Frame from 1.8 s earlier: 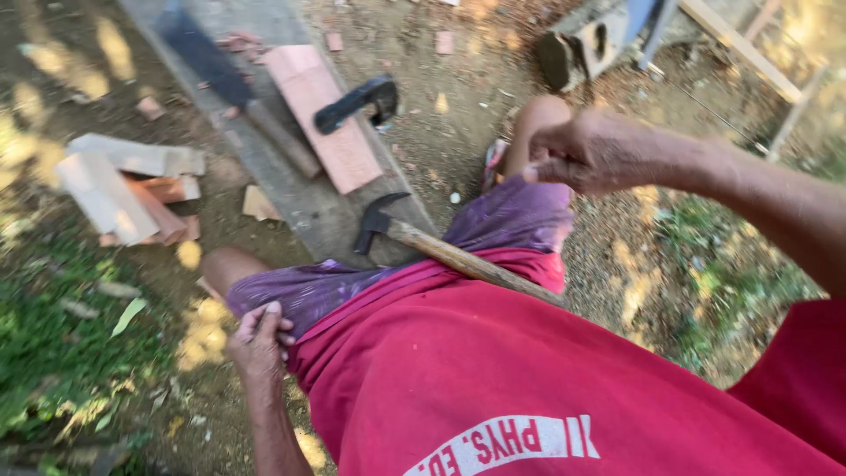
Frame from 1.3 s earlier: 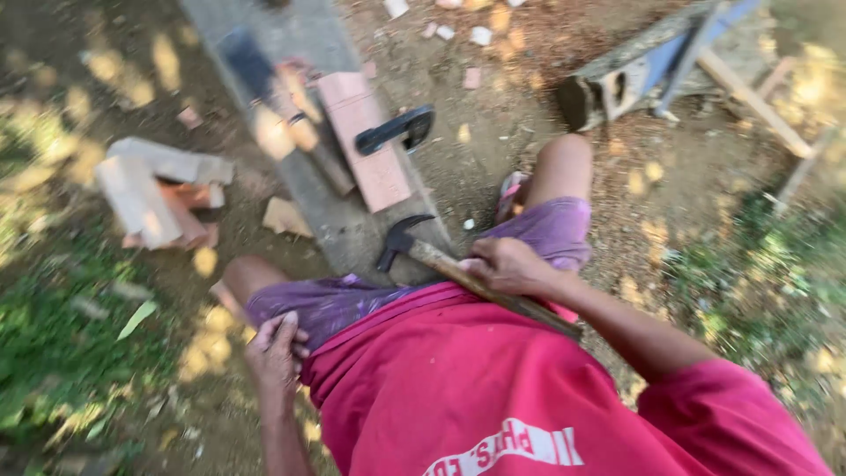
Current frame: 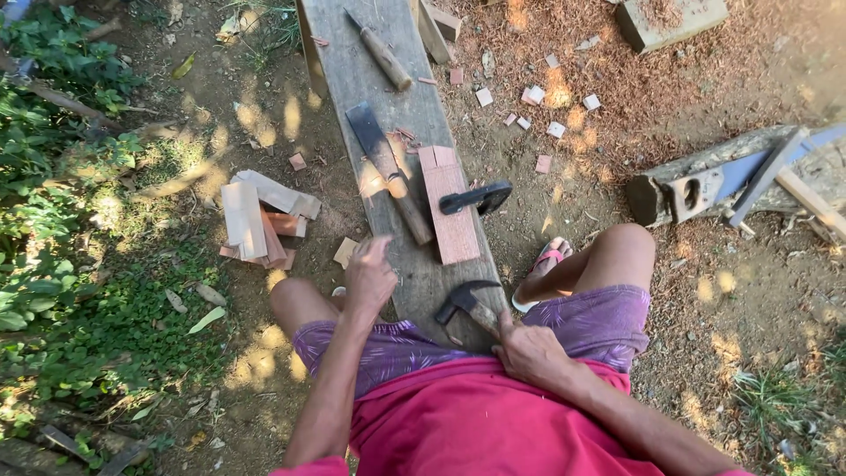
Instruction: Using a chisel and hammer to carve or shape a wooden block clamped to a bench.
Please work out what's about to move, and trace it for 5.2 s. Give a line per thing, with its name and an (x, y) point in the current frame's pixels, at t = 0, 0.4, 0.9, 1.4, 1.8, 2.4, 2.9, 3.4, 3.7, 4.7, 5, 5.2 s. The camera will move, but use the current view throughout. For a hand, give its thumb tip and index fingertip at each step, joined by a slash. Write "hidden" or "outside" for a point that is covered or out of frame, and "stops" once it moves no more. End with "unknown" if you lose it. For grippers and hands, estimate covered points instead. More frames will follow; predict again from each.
claw hammer with wooden handle: (500, 331) (504, 329) (608, 308) (607, 303) (638, 283) (616, 23) outside (550, 44) outside (528, 67) (651, 36) (651, 45)
wide-bladed chisel with wooden handle: (390, 175) (390, 175) (333, 120) (429, 59) (447, 98) (439, 126) (439, 131) (438, 136) (438, 139) (437, 103) (437, 93) (422, 77)
left hand: (381, 260)/(389, 240) (405, 222)/(419, 200) (362, 101)/(336, 82) (466, 45)/(447, 18) (493, 83)/(473, 78) (479, 116)/(470, 109) (480, 124)/(474, 102) (486, 133)/(473, 115) (478, 145)/(470, 115) (492, 143)/(479, 120) (468, 72)/(454, 70) (431, 30)/(410, 19)
right hand: (499, 345)/(509, 317) (511, 349)/(526, 335) (591, 327)/(617, 328) (590, 320)/(610, 320) (613, 302)/(631, 305) (591, 164)/(623, 51) (586, 138)/outside (562, 155)/(539, 70) (543, 123)/(546, 33) (533, 167)/(513, 86) (633, 145)/(610, 87) (619, 164)/(653, 59)

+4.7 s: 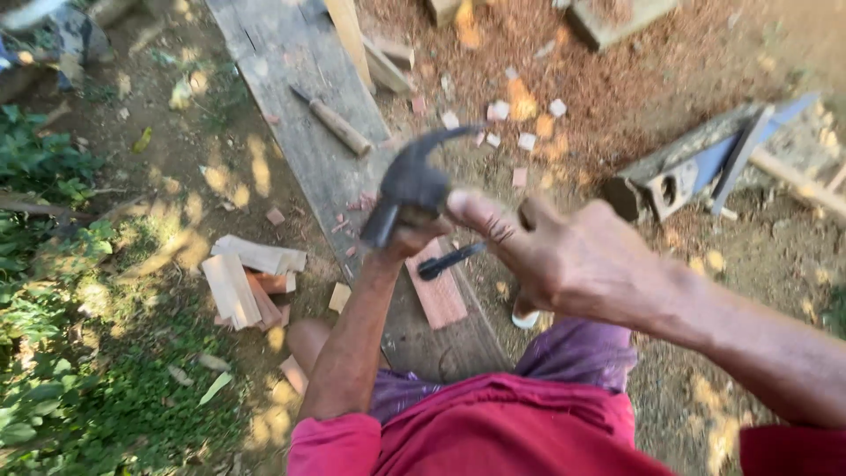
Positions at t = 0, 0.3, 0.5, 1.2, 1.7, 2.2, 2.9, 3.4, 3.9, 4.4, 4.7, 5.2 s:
claw hammer with wooden handle: (465, 212) (583, 224) (584, 248) (609, 241) (561, 195) (574, 131) (459, 205) (461, 190) (539, 226) (588, 231) (593, 237) (627, 209)
wide-bladed chisel with wooden handle: (392, 172) (390, 163) (369, 157) (413, 192) (401, 191) (389, 189) (407, 214) (398, 210) (428, 126) (397, 161) (406, 164) (404, 182)
left hand: (455, 207)/(438, 184) (417, 143)/(402, 141) (369, 116)/(345, 108) (453, 179)/(425, 184) (426, 196)/(415, 187) (426, 173)/(420, 164) (443, 202)/(425, 177) (434, 211)/(423, 194) (453, 110)/(439, 104) (420, 143)/(413, 146) (435, 149)/(424, 145) (434, 182)/(424, 179)
right hand: (495, 260)/(458, 198) (588, 262)/(556, 204) (578, 272)/(592, 202) (591, 271)/(619, 197) (537, 248)/(509, 164) (596, 111)/(540, 174) (492, 243)/(484, 168) (488, 233)/(451, 164) (545, 262)/(531, 187) (582, 267)/(593, 185) (586, 273)/(598, 187) (597, 243)/(647, 145)

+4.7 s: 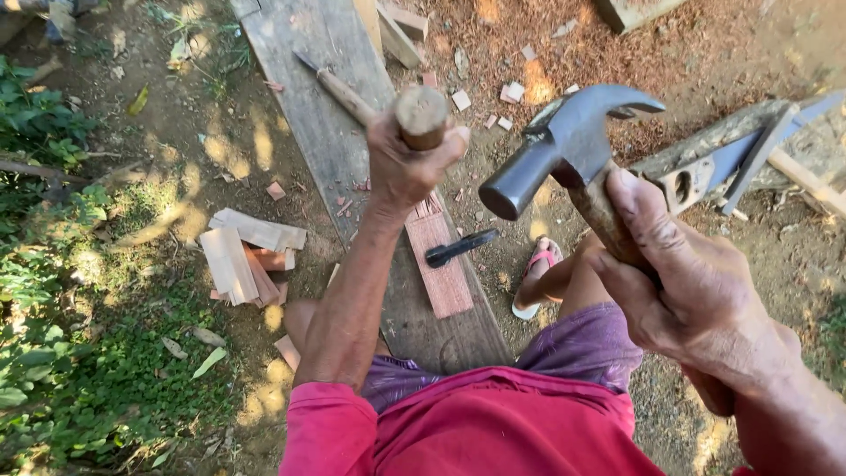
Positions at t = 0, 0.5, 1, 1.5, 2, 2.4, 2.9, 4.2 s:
claw hammer with wooden handle: (616, 227) (664, 198) (628, 190) (536, 132) (472, 184) (581, 207) (636, 215) (461, 181)
wide-bladed chisel with wooden handle: (422, 143) (418, 162) (416, 174) (407, 176) (421, 192) (390, 124) (426, 153) (409, 183)
left hand: (452, 129)/(441, 124) (449, 164)/(439, 160) (453, 167)/(441, 162) (444, 169)/(439, 168) (457, 183)/(446, 164) (412, 97)/(409, 97) (460, 148)/(451, 138) (443, 182)/(430, 170)
right hand: (604, 265)/(627, 175) (623, 234)/(699, 128) (608, 239)/(665, 124) (504, 230)/(469, 151) (498, 232)/(491, 172) (568, 234)/(574, 142) (615, 242)/(647, 141) (500, 232)/(477, 179)

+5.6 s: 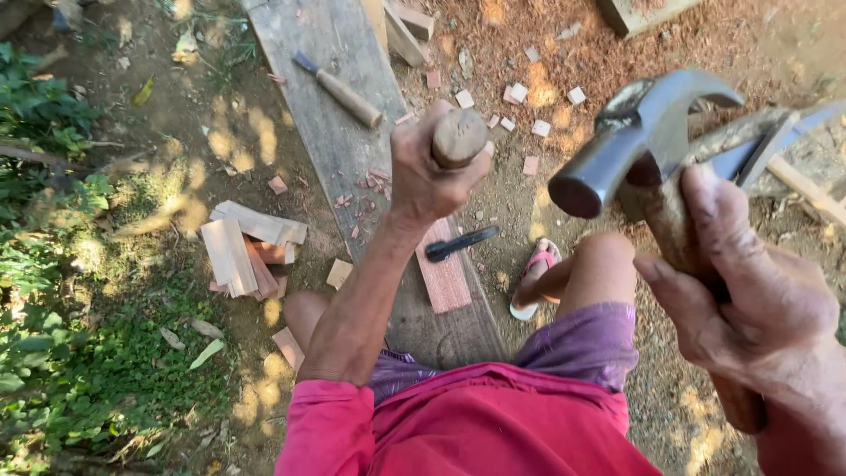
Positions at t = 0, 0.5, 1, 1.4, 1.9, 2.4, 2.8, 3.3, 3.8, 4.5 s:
claw hammer with wooden handle: (681, 241) (714, 241) (482, 181) (478, 199) (538, 190) (597, 250) (648, 256) (677, 248) (487, 153) (479, 176)
wide-bladed chisel with wooden handle: (448, 156) (451, 166) (426, 182) (425, 200) (427, 183) (409, 113) (445, 167) (452, 167) (421, 165) (423, 186)
left hand: (487, 156)/(469, 151) (483, 160)/(470, 156) (467, 147)/(454, 131) (458, 189)/(449, 172) (459, 184)/(451, 173) (447, 74)/(441, 63) (484, 162)/(466, 158) (484, 163)/(474, 148) (455, 179)/(442, 149) (462, 191)/(454, 187)
right hand: (647, 271)/(699, 187) (673, 255)/(740, 169) (523, 200)/(512, 154) (512, 219)/(494, 156) (519, 235)/(496, 157) (596, 271)/(593, 215) (629, 283)/(658, 207) (654, 257)/(705, 166) (509, 216)/(502, 160) (497, 239)/(477, 170)

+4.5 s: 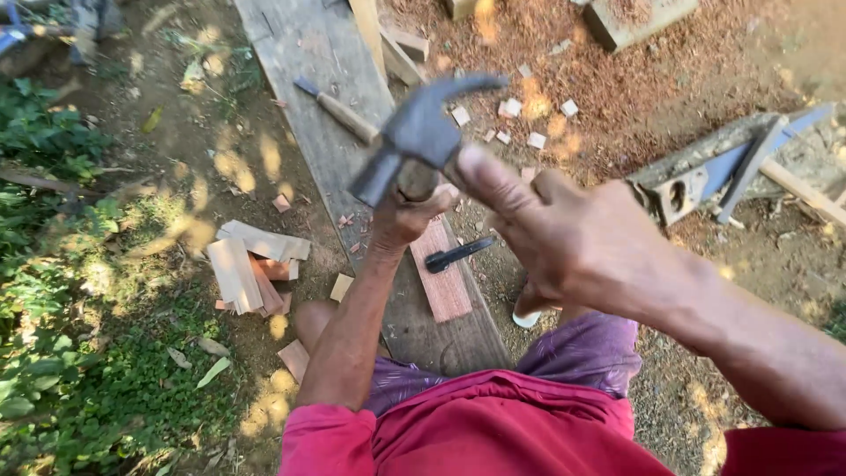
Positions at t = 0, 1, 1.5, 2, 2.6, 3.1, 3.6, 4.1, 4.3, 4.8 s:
claw hammer with wooden handle: (473, 178) (640, 259) (679, 253) (504, 211) (548, 172) (478, 212) (651, 237) (669, 238) (689, 233) (699, 229)
wide-bladed chisel with wooden handle: (418, 189) (452, 170) (443, 171) (435, 196) (426, 203) (420, 209) (443, 165) (429, 161) stops
left hand: (457, 194)/(449, 189) (492, 170)/(480, 152) (479, 166)/(468, 148) (472, 185)/(460, 156) (449, 182)/(435, 167) (436, 186)/(429, 164) (482, 160)/(474, 137) (466, 152)/(456, 127) stops
right hand: (492, 241)/(471, 173) (620, 274)/(658, 204) (649, 262)/(705, 188) (512, 236)/(508, 173) (512, 226)/(482, 163) (508, 246)/(487, 187) (631, 260)/(665, 174) (642, 253)/(682, 167) (651, 244)/(704, 177) (657, 243)/(710, 175)

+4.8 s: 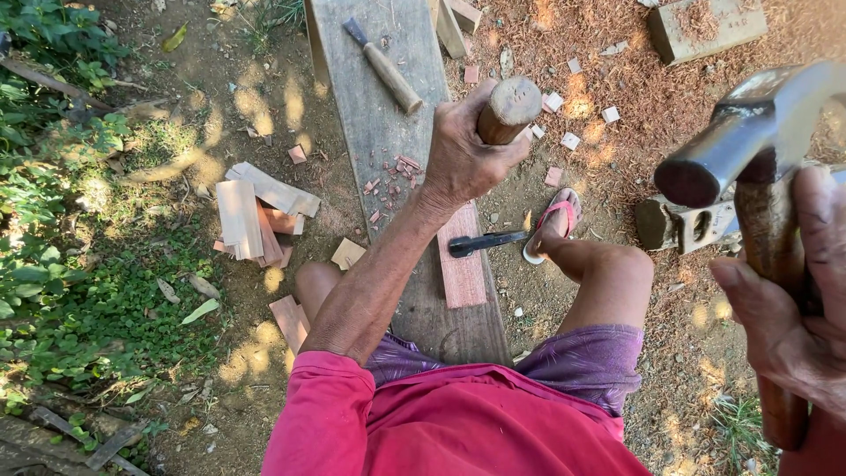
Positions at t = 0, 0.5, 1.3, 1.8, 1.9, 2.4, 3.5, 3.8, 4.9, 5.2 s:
claw hammer with wooden handle: (775, 258) (740, 243) (563, 150) (730, 169) (545, 180) (657, 320) (651, 334) (660, 332) (666, 310) (700, 290)
wide-bladed chisel with wooden handle: (493, 130) (483, 157) (483, 151) (473, 160) (477, 177) (453, 95) (391, 39) stops
narrow chisel with pale wooden handle: (383, 67) (383, 67) (383, 67) (383, 67) (383, 67) (383, 67) (383, 67) (382, 52) (452, 159) (464, 158)
left hand: (529, 133)/(524, 102) (518, 154)/(512, 133) (511, 157)/(495, 125) (510, 172)/(501, 154) (513, 169)/(496, 145) (475, 60)/(468, 47) (407, 74)/(422, 57) (397, 107)/(405, 94) (471, 139)/(459, 138) (490, 139)/(480, 119)
right hand: (720, 265)/(806, 204) (694, 248)/(729, 179) (574, 204)/(546, 127) (573, 211)/(551, 149) (569, 221)/(540, 173) (631, 319)/(665, 271) (637, 344)/(669, 308) (657, 338)/(674, 314) (637, 296)/(687, 240) (670, 287)/(730, 211)

